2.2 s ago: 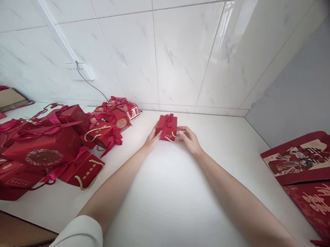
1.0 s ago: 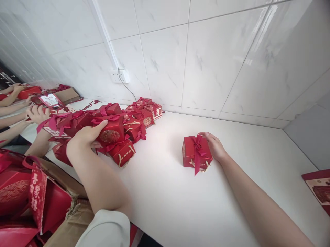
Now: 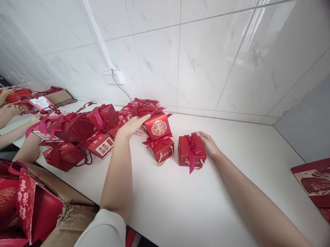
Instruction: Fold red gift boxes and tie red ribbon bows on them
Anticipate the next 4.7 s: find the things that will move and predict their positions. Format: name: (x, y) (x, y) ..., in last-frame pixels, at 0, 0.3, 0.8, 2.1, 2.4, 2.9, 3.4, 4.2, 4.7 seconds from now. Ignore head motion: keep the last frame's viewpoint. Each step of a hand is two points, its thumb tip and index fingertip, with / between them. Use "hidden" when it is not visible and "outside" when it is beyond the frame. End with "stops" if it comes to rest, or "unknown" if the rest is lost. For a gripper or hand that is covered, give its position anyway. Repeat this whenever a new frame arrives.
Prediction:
red gift box with round gold emblem: (158, 128) (178, 124) (195, 114) stops
red gift box with gold rope handle: (162, 149) (169, 148) (170, 148) (180, 109) stops
red gift box with gold rope handle: (144, 121) (148, 118) (165, 109) stops
red gift box with round gold emblem: (105, 118) (105, 118) (105, 118) (105, 118) (105, 116) (142, 110) (176, 122) (174, 121) (174, 121)
dark red gift box with gold lettering: (78, 128) (78, 128) (78, 128) (78, 128) (78, 128) (78, 128) (78, 128) (77, 127) (161, 101)
left hand: (152, 116)/(149, 121) (167, 112)/(166, 116) (168, 147)/(173, 131) (142, 113)/(134, 109) (112, 110)/(83, 106) (142, 115)/(135, 99) (172, 126)/(173, 112) (88, 123)/(56, 121) (162, 112)/(151, 95)
right hand: (197, 133)/(192, 136) (203, 129)/(193, 129) (200, 129)/(198, 122) (203, 128)/(195, 130) (201, 128)/(196, 130) (199, 130)/(196, 131) (203, 128)/(198, 129) (200, 131)/(199, 134) (201, 131)/(198, 133)

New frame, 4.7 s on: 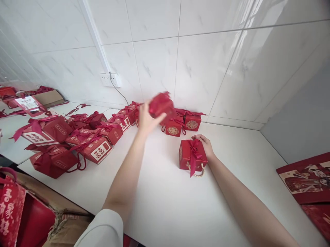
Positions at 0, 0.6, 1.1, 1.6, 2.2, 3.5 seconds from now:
dark red gift box with gold lettering: (161, 106) (192, 128) (189, 129) stops
red gift box with cream double-happiness panel: (98, 149) (98, 149) (119, 149) (134, 150) (158, 130) (156, 124)
red gift box with cream panel and ribbon: (113, 132) (113, 132) (113, 132) (113, 132) (113, 132) (123, 139)
left hand: (162, 116)/(151, 100) (179, 137)/(182, 129) unknown
right hand: (198, 135)/(195, 137) (201, 137)/(203, 129) (202, 137)/(202, 130) stops

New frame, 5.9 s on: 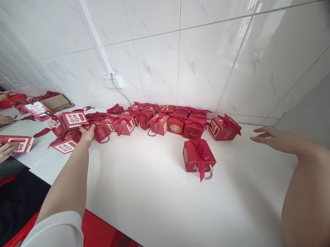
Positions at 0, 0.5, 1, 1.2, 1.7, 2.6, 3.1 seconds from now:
red gift box with gold handle and bow: (199, 156) (199, 156) (199, 156) (199, 156) (199, 142) (196, 156) (195, 156)
right hand: (251, 136)/(254, 132) (251, 134)/(254, 131) (247, 132)/(249, 128) (219, 148)/(212, 130) (207, 148)/(202, 126) (210, 132)/(207, 135) (200, 138)/(203, 142)

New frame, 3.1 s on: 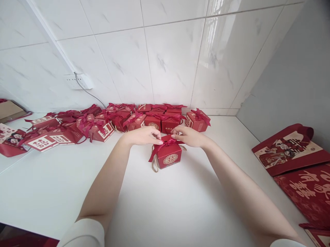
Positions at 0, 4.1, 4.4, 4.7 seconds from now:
red gift box with gold handle and bow: (168, 153) outside stops
left hand: (164, 143)/(160, 143) (1, 219)/outside (85, 130)/(77, 135) (156, 101)/(154, 114)
right hand: (172, 135)/(176, 139) (174, 144)/(175, 145) (172, 141)/(172, 142) (172, 130)/(170, 124)

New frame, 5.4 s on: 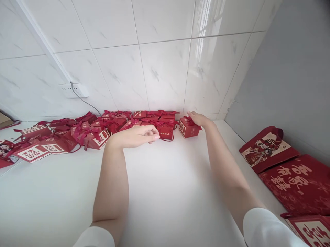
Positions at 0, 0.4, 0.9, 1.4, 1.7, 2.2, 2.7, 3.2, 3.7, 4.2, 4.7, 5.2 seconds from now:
red gift box with cream panel and ribbon: (189, 126) (186, 135) (172, 149) (170, 153) (172, 156) (173, 157) (172, 159) (172, 157) (172, 159) (172, 158) (171, 157) (174, 158)
left hand: (160, 136)/(158, 138) (162, 137)/(160, 139) (161, 137)/(164, 130) (168, 151)/(167, 136) (161, 144)/(166, 142) (163, 151)/(166, 148) (167, 150)/(169, 150) (170, 155)/(169, 155) (169, 155)/(169, 155) (169, 154)/(166, 154) (144, 153)/(144, 155) (165, 156)/(160, 165)
right hand: (187, 111)/(188, 116) (195, 119)/(196, 118) (190, 138)/(182, 137) (183, 137)/(178, 137) (193, 135)/(188, 138) (188, 148)/(184, 149) (180, 142)/(180, 148) (186, 154)/(201, 165) unknown

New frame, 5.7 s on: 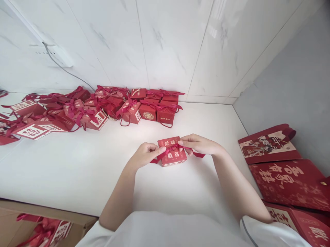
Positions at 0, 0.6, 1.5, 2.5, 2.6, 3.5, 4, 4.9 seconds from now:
left hand: (166, 150)/(160, 158) (165, 152)/(162, 159) (157, 149)/(155, 157) (159, 151)/(162, 156) (160, 152)/(162, 158) (162, 151)/(164, 150) (164, 150)/(166, 151) (164, 148)/(166, 146)
right hand: (179, 143)/(182, 151) (180, 144)/(180, 151) (182, 142)/(186, 149) (181, 137)/(183, 144) (182, 137)/(183, 145) (179, 138)/(180, 146) (178, 138)/(179, 145) (185, 144)/(185, 145)

